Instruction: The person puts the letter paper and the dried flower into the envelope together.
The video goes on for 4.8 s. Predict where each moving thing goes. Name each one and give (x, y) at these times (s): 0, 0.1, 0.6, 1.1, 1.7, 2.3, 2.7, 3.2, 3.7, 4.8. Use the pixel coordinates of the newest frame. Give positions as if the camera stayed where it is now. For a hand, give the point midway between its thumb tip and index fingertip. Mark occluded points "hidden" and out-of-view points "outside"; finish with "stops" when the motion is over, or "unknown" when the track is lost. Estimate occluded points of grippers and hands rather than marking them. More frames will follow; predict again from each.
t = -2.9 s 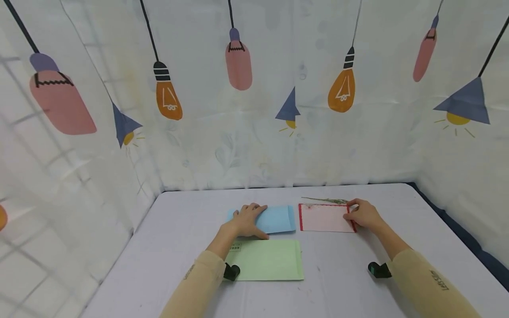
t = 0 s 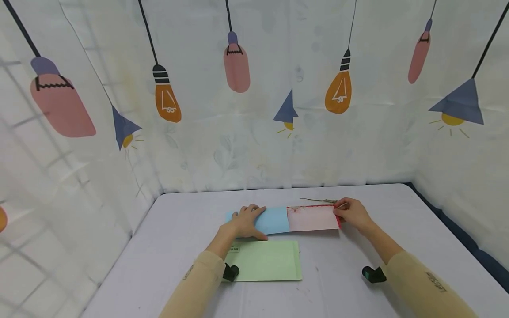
pink letter paper with red border: (313, 218) (312, 218) (306, 218) (303, 219) (300, 219) (298, 219) (297, 220) (296, 220) (294, 220) (291, 220)
right hand: (328, 212) (327, 212) (319, 211) (314, 213) (308, 215) (304, 215) (301, 215) (298, 215) (293, 216) (283, 216)

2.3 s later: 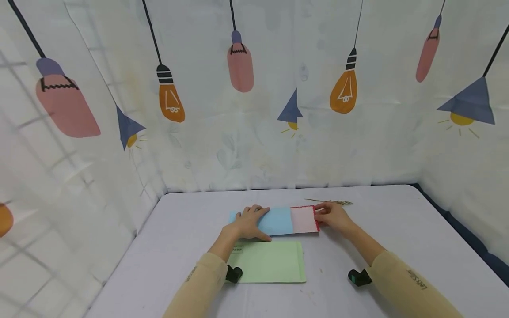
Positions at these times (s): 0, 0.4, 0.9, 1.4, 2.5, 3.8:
right hand: (308, 216) (305, 216) (302, 215) (297, 217) (287, 217) (313, 207)

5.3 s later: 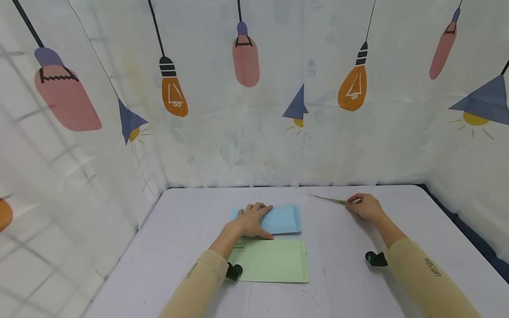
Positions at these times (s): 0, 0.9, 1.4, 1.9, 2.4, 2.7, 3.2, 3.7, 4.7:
dried flower sprig: (334, 201) (332, 201) (325, 208) (322, 214) (313, 219) (306, 220) (302, 219) (299, 219) hidden
right hand: (343, 206) (341, 208) (337, 211) (335, 215) (323, 216) (316, 219) (307, 220) (299, 219) (291, 221)

